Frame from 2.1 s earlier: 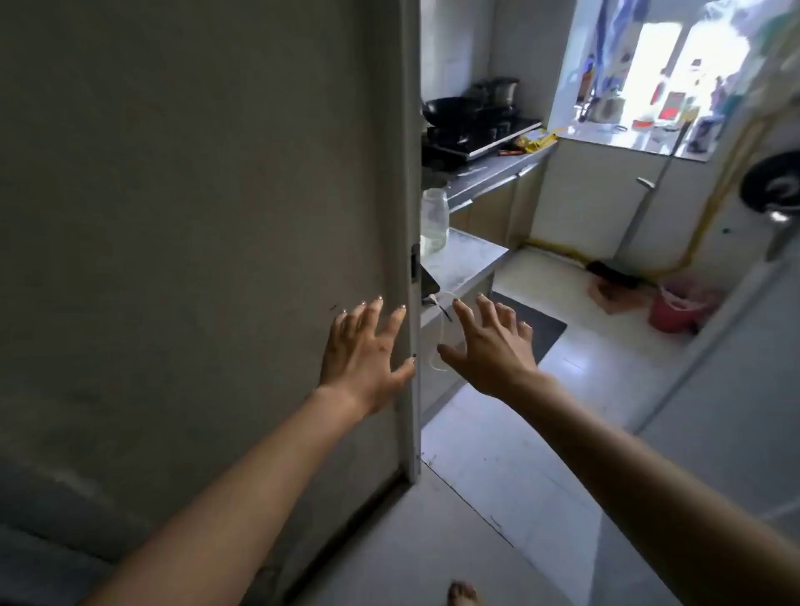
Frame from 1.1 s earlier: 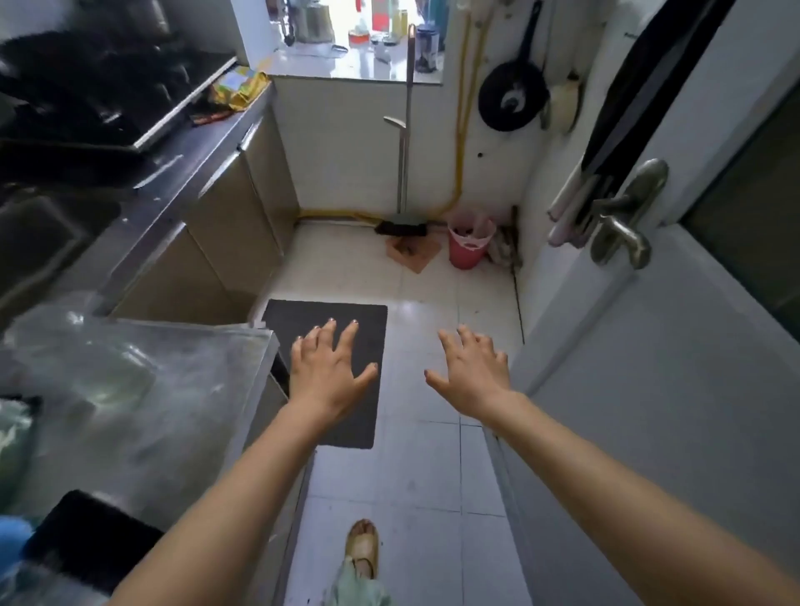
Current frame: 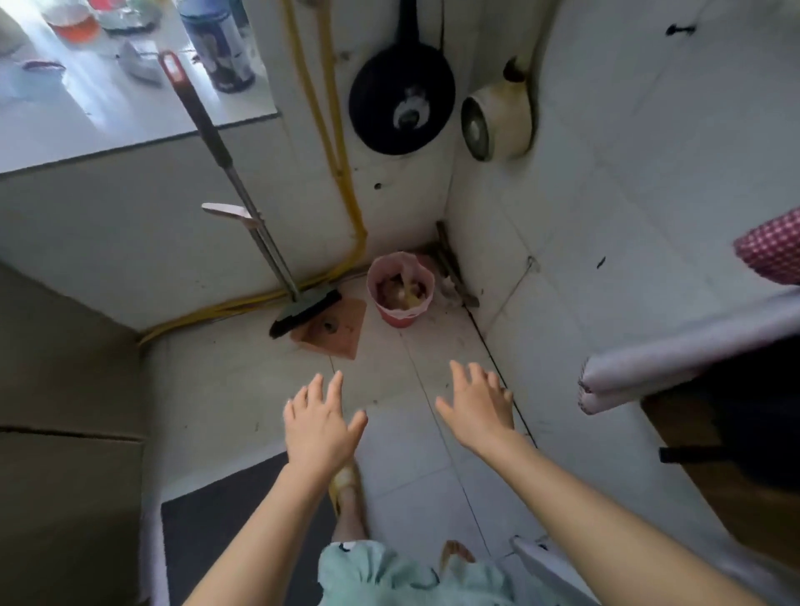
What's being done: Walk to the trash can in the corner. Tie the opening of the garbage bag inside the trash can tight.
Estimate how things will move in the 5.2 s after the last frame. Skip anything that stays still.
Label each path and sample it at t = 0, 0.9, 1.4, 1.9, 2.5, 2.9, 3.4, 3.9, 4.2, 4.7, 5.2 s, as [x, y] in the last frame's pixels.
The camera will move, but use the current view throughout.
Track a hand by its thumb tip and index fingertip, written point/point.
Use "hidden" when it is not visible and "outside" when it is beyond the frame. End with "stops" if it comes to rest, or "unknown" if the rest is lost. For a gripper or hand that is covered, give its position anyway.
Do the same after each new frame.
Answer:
red plastic trash can: [401, 292] [401, 292] [401, 292] [401, 287] [410, 311] stops
white plastic garbage bag: [401, 285] [401, 285] [401, 285] [399, 282] [408, 310] [409, 320] [409, 320] [409, 316] [408, 308] stops
left hand: [363, 403]/[338, 365] [377, 247]/[372, 233] [384, 264]/[383, 245] [377, 272]/[377, 256] [380, 301]/[388, 282] [385, 298]/[386, 282] [398, 288]/[392, 292] [393, 287]/[393, 285] [396, 291]/[397, 288] [394, 301]/[394, 302] [396, 303]/[397, 301]
right hand: [439, 392]/[455, 359] [419, 265]/[436, 263] [409, 289]/[426, 292] [412, 300]/[425, 299] [420, 335]/[431, 330] [426, 341]/[433, 345] [425, 346]/[418, 347] [427, 347]/[423, 346] [419, 326]/[420, 328] [408, 309]/[409, 307] [407, 312]/[412, 314]

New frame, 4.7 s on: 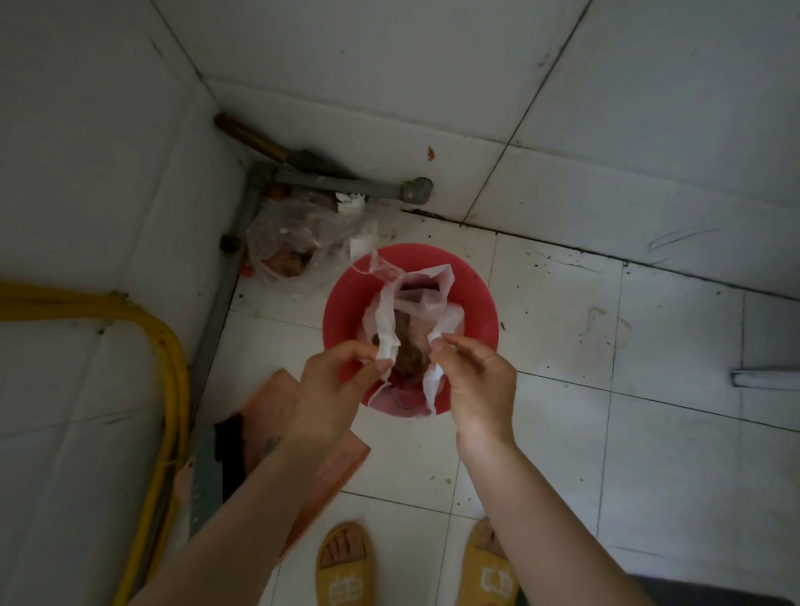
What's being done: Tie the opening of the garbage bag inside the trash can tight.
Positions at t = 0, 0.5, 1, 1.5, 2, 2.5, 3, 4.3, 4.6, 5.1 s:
white plastic garbage bag: [411, 335] [411, 334] [410, 326] [411, 327] [410, 327] [403, 331] [403, 329] [401, 330] [397, 329] [387, 325]
left hand: [386, 360]/[386, 362] [387, 355]/[375, 343] [395, 316]/[390, 313] [428, 330]/[431, 293] [417, 315]/[426, 301] [410, 311]/[412, 313] [400, 318]/[405, 325] [409, 337]/[422, 303] [393, 314]/[399, 290] [383, 303]/[373, 311]
right hand: [435, 341]/[437, 336] [437, 347]/[444, 336] [425, 317]/[422, 316] [434, 304]/[429, 303] [436, 286]/[433, 272] [413, 297]/[408, 295] [418, 321]/[415, 319] [393, 306]/[389, 299] [404, 285]/[396, 273] [390, 290]/[386, 293]

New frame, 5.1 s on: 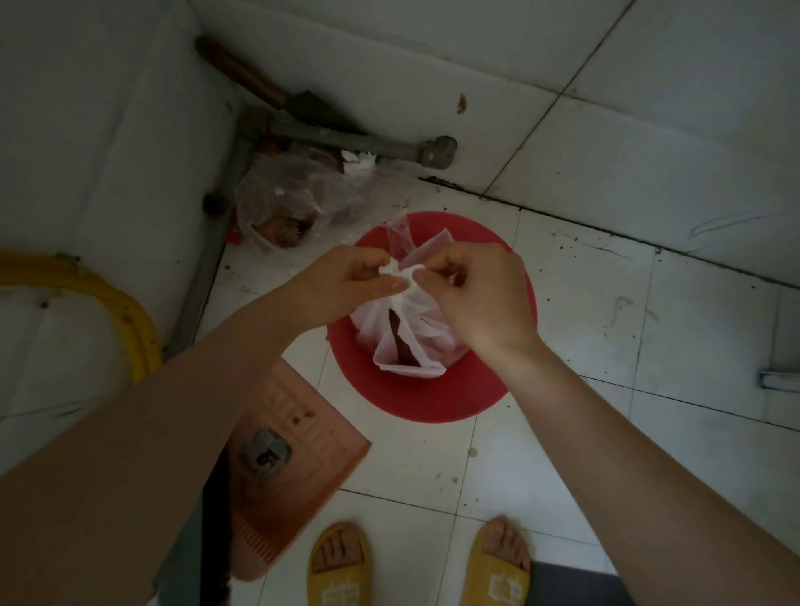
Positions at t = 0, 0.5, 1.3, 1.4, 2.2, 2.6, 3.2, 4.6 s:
white plastic garbage bag: [411, 311] [413, 313] [406, 326] [407, 327] [399, 328] [399, 327] [413, 317] [421, 321]
left hand: [406, 283]/[395, 293] [407, 309]/[404, 312] [386, 327]/[385, 309] [387, 327]/[381, 311] [387, 349]/[381, 330] [394, 344]/[388, 335] [388, 357]/[379, 356] [417, 326]/[423, 311]
right hand: [418, 267]/[413, 271] [391, 329]/[387, 337] [395, 301]/[387, 322] [390, 304]/[382, 324] [388, 325]/[383, 326] [410, 312]/[402, 316] [474, 303]/[460, 302] [439, 312]/[435, 307]

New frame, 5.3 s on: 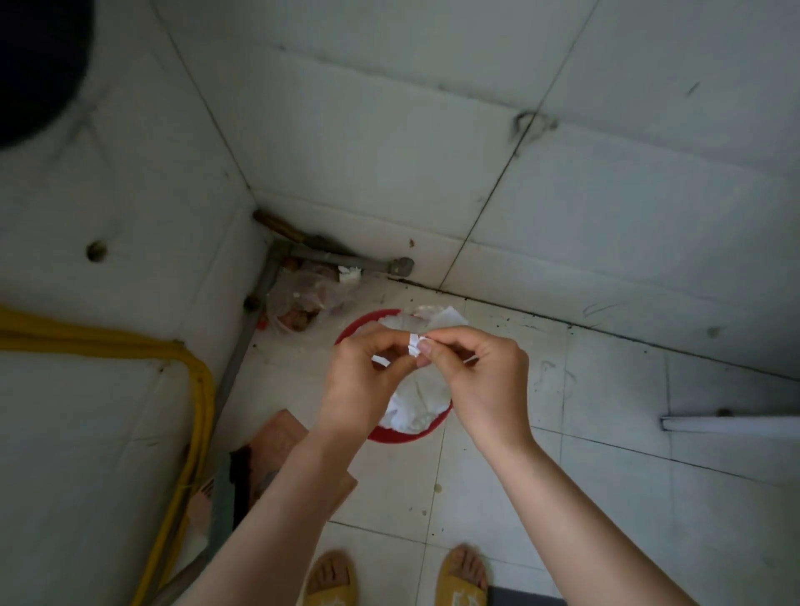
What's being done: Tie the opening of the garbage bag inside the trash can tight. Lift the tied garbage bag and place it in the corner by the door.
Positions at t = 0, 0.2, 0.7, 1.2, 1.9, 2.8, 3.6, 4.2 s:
white plastic garbage bag: [411, 376] [449, 371] hidden hidden hidden hidden outside outside
left hand: [423, 353]/[430, 344] [462, 331]/[466, 325] unknown
right hand: [421, 339]/[415, 337] [464, 318]/[457, 316] unknown

